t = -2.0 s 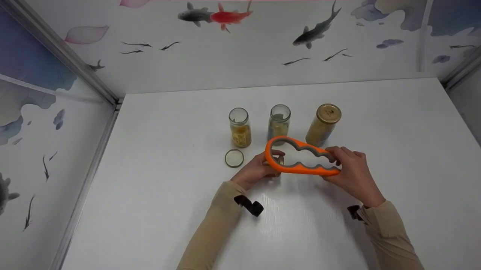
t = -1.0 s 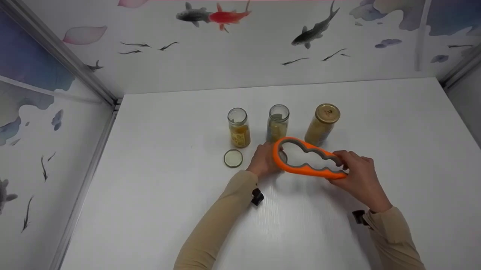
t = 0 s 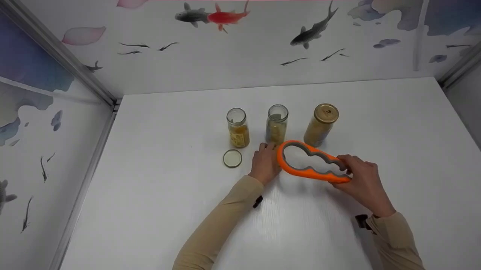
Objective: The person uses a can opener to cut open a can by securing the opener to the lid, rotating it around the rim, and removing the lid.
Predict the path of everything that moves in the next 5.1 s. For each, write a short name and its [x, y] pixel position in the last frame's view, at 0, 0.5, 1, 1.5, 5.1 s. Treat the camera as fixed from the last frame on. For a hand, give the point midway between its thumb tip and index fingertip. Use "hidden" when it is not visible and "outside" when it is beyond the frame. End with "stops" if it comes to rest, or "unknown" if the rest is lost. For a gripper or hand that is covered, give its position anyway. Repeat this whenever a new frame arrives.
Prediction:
orange and gray jar opener: [313, 162] [321, 160] [331, 159] [333, 153] [315, 148]
wide gold metal lid: [326, 113] [326, 113] [326, 113] [326, 113] [315, 149]
left hand: [286, 155] [294, 157] [305, 152] [314, 137] unknown
right hand: [335, 172] [342, 173] [352, 172] [353, 167] [341, 153]

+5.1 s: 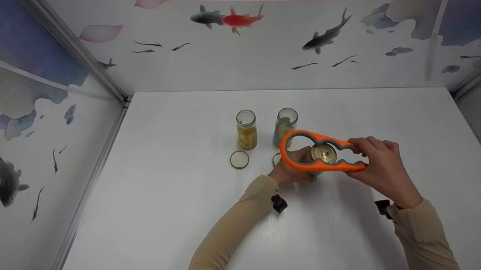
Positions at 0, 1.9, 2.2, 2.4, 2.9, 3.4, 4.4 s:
orange and gray jar opener: [323, 153] [319, 178] [319, 183] [323, 181] [329, 151] [345, 138] [360, 137]
glass jar of yellow food: hidden hidden hidden hidden [318, 180] [319, 173] [323, 150]
wide gold metal lid: [323, 154] [326, 172] [325, 176] [329, 174] [335, 152] [349, 141] [365, 141]
right hand: [350, 159] [343, 158] [343, 159] [345, 158] [354, 157] [368, 153] [382, 157]

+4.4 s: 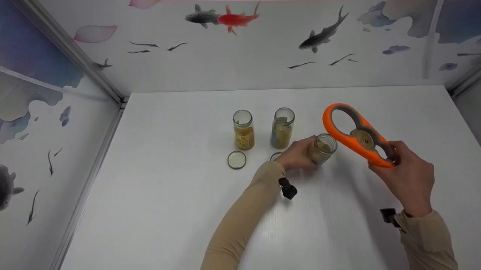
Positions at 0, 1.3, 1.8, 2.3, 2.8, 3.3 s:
orange and gray jar opener: [358, 137] [363, 138] [359, 139] [357, 141] [352, 143] [347, 148]
glass jar of yellow food: [321, 150] [322, 130] stops
wide gold metal lid: [362, 140] [365, 142] [362, 143] [359, 146] [354, 148] [350, 152]
left hand: [321, 158] [325, 138] [324, 133] [321, 136] [321, 146] [318, 157]
right hand: [379, 157] [378, 159] [375, 160] [373, 162] [368, 164] [363, 168]

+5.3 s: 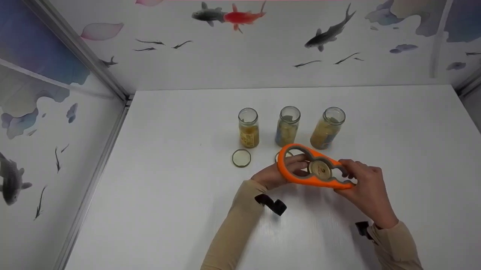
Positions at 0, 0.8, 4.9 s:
orange and gray jar opener: [314, 167] [312, 165] [332, 165]
right hand: [338, 176] [334, 174] [354, 178]

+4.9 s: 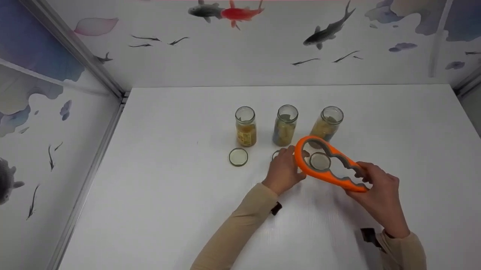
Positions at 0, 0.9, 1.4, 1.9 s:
orange and gray jar opener: [330, 164] [289, 184] [281, 186] [282, 186]
right hand: [352, 178] [314, 188] [304, 191] [305, 190]

